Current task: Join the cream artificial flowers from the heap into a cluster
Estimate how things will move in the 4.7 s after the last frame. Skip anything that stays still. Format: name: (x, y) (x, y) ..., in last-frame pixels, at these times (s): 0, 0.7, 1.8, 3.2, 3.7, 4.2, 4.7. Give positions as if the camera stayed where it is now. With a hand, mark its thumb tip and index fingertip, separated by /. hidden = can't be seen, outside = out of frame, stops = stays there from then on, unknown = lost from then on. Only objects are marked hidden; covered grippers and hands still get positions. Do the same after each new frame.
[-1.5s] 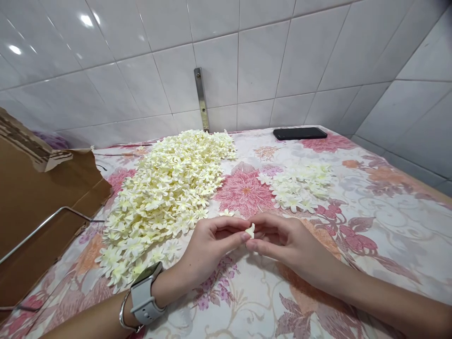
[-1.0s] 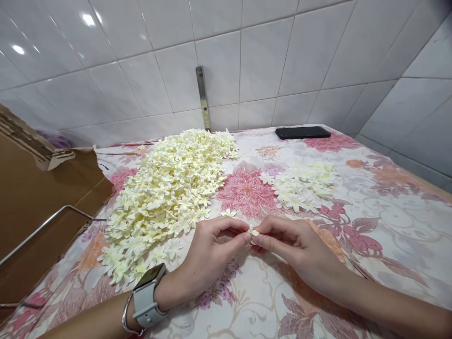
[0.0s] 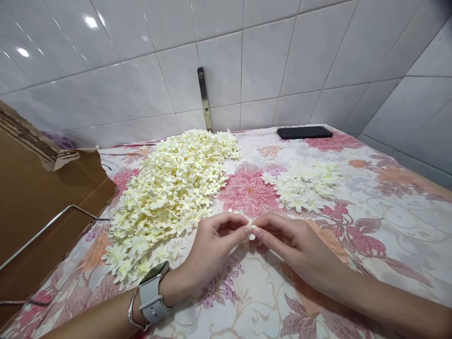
left hand: (255, 231)/(255, 232) (260, 228)/(258, 232) (259, 235)/(254, 237) (256, 233)/(257, 242) (254, 231)/(256, 239) (257, 233)/(252, 235) (261, 243)/(259, 241)
right hand: (250, 236)/(250, 238) (259, 231)/(259, 242) (253, 229)/(255, 236) (253, 236)/(278, 259) (257, 231)/(273, 250) (253, 234)/(271, 248) (259, 236)/(266, 248)

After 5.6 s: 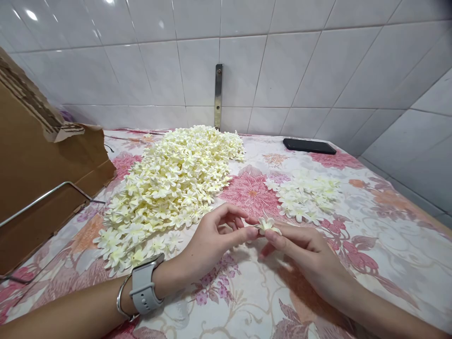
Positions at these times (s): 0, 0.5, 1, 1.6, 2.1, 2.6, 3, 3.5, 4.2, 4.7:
cream artificial flower cluster: (267, 226) (261, 236) (262, 235) (256, 228) (254, 235) (261, 233) (252, 224) (260, 231) (257, 229) (260, 234)
left hand: (260, 230)/(253, 223) (259, 231)/(252, 228) (260, 235)/(261, 233) (259, 230)/(254, 232) (259, 235)/(257, 230) (269, 245)/(261, 239) (264, 232)/(253, 232) (265, 239)/(257, 227) (260, 230)/(250, 220) (262, 234)/(255, 221)
right hand: (263, 230)/(264, 259) (257, 235)/(262, 259) (257, 237)/(275, 250) (266, 217)/(273, 232) (256, 238)/(248, 249) (257, 242)/(276, 253) (288, 193)/(294, 186) (260, 234)/(265, 248) (291, 195)/(301, 187) (262, 234)/(275, 246)

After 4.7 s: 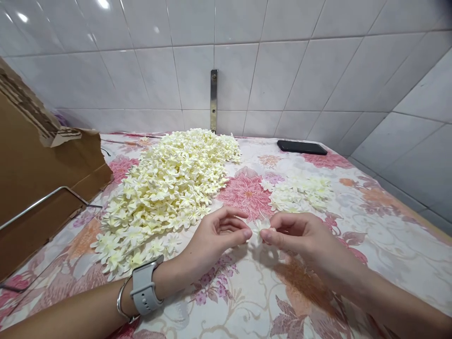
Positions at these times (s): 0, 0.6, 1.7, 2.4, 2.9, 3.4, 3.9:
cream artificial flower cluster: (256, 233) (257, 231) (240, 229) (241, 230) (242, 229) (253, 228) (255, 226)
left hand: (257, 232)/(251, 221) (254, 229)/(247, 222) (238, 227)/(242, 221) (238, 227)/(242, 224) (240, 237)/(246, 238) (248, 232)/(252, 234) (254, 238)/(250, 237)
right hand: (257, 233)/(271, 244) (261, 231)/(271, 239) (293, 203)/(280, 203) unknown

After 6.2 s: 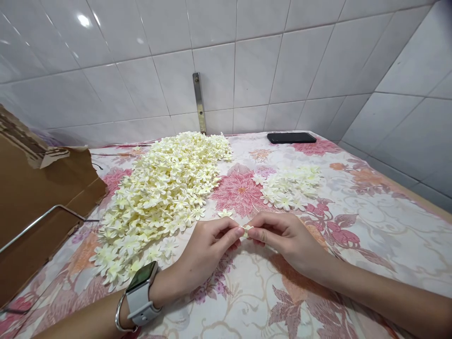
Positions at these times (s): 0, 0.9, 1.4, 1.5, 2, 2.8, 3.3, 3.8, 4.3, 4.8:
cream artificial flower cluster: (244, 232) (247, 221) (246, 224) (245, 224) (248, 229) (246, 231) (247, 237) (244, 226) (248, 231) (248, 224)
left hand: (245, 227)/(240, 246) (246, 227)/(244, 218) (246, 226)/(239, 227) (250, 232)/(242, 225) (250, 232)/(246, 234) (251, 243)/(246, 238) (250, 232)/(249, 242) (243, 223)/(240, 235) (255, 245)/(253, 240) (251, 236)/(246, 234)
right hand: (247, 229)/(248, 241) (249, 224)/(250, 226) (247, 227)/(253, 238) (247, 227)/(253, 237) (245, 233)/(256, 237) (250, 231)/(257, 245) (250, 234)/(267, 253) (262, 207)/(282, 227) (250, 234)/(268, 257) (248, 230)/(268, 249)

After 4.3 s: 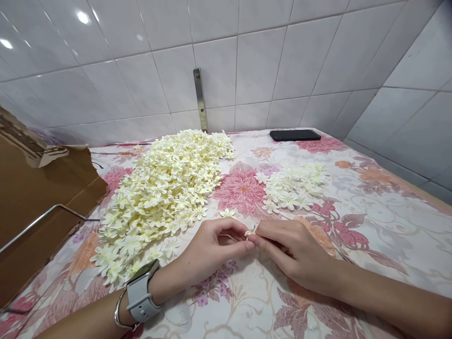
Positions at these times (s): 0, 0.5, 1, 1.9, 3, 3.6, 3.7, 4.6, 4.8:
cream artificial flower cluster: (251, 232) (251, 225) (250, 229) (250, 229) (251, 231) (249, 225) (250, 226) (248, 223) (247, 222)
left hand: (259, 246)/(257, 241) (255, 237)/(249, 235) (254, 235)/(255, 240) (253, 233)/(261, 231) (254, 241)/(261, 233) (252, 232)/(259, 231) (252, 232)/(260, 232) (251, 234)/(256, 230) (244, 217)/(254, 230)
right hand: (254, 234)/(273, 259) (252, 231)/(273, 250) (255, 233)/(272, 257) (263, 226)/(246, 225) (259, 228)/(256, 235) (258, 225)/(255, 231) (254, 226)/(252, 228) (258, 227)/(251, 231) (263, 225)/(256, 234)

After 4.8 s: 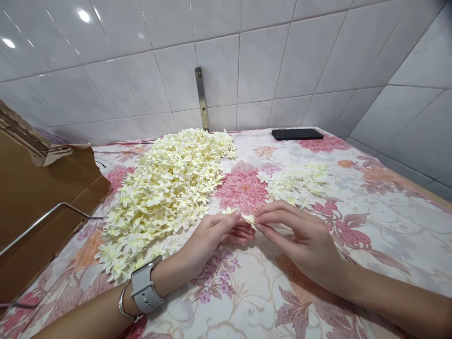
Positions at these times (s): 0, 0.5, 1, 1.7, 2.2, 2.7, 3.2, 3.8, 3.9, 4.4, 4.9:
cream artificial flower cluster: (249, 220) (254, 219) (249, 223) (246, 226) (247, 223) (251, 222) (256, 229) (258, 230) (259, 231) (241, 218) (251, 231)
left hand: (247, 216)/(256, 229) (256, 231)/(261, 239) (250, 220)/(259, 236) (251, 226)/(249, 233) (249, 224)/(255, 234) (252, 229)/(252, 227) (255, 239)/(254, 241) (255, 238)/(250, 239) (254, 236)/(251, 237) (241, 217)/(239, 220) (247, 236)/(250, 241)
right hand: (265, 224)/(258, 233) (263, 217)/(255, 223) (261, 225)/(252, 229) (265, 203)/(270, 210) (255, 240)/(247, 236) (255, 222)/(243, 216) (257, 230)/(255, 246) (252, 243)/(274, 247) (252, 246)/(278, 244) (273, 187)/(279, 175) (258, 240)/(241, 236)

